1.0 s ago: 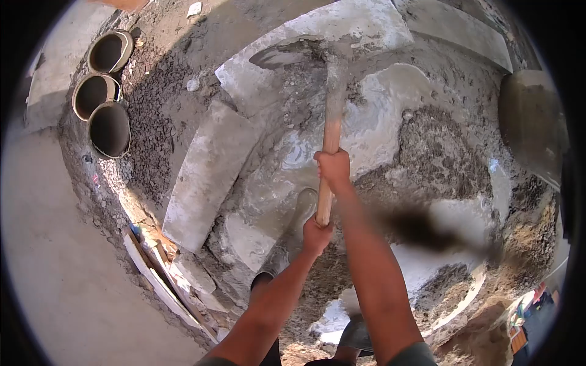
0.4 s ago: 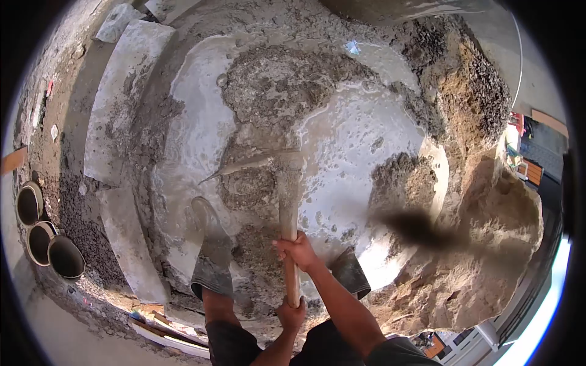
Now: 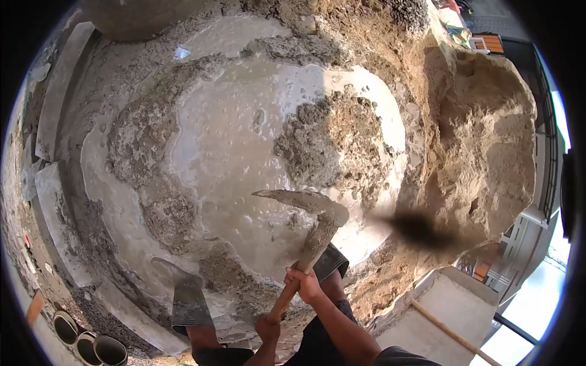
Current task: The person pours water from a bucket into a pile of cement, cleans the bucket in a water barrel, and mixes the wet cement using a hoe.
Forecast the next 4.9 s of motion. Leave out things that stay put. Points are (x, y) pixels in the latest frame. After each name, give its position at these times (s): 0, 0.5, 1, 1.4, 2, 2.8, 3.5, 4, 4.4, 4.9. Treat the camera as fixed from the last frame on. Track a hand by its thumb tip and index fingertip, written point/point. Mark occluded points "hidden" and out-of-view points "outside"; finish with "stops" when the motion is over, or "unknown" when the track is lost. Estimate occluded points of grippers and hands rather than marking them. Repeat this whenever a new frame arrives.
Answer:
wooden-handled hoe: (313, 245) (315, 246) (341, 199) (387, 227) (366, 206) (300, 232) (345, 168) (407, 140) (441, 69) (417, 76)
left hand: (278, 319)/(269, 319) (282, 310)/(273, 307) (306, 261)/(299, 257) (331, 265)/(327, 261) (332, 257)/(322, 249) (210, 307)/(202, 305) (258, 268)/(246, 266) (393, 183)/(381, 181) (427, 99)/(422, 98) (431, 113)/(429, 113)
right hand: (288, 271)/(293, 273) (323, 255)/(323, 262) (383, 203)/(381, 208) (395, 216)/(393, 220) (364, 196)/(363, 198) (286, 227)/(286, 229) (331, 165)/(330, 167) (408, 132)/(408, 133) (444, 61)/(443, 62) (407, 74)/(407, 77)

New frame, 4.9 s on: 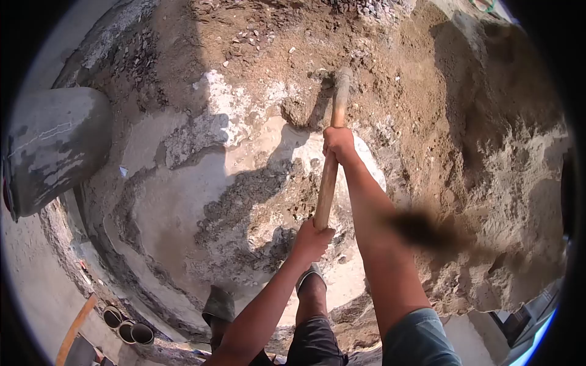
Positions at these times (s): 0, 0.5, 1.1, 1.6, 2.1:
wooden-handled hoe: (336, 137) (356, 120) (300, 159) (291, 116) hidden
left hand: (332, 229)/(325, 231) (298, 222)/(293, 211) (298, 268)/(293, 262) (297, 291)/(299, 268) (161, 362)/(156, 350)
right hand: (327, 130)/(326, 137) (323, 139)/(324, 141) (289, 170)/(292, 172) (288, 141)/(293, 142) (58, 340)/(72, 300)

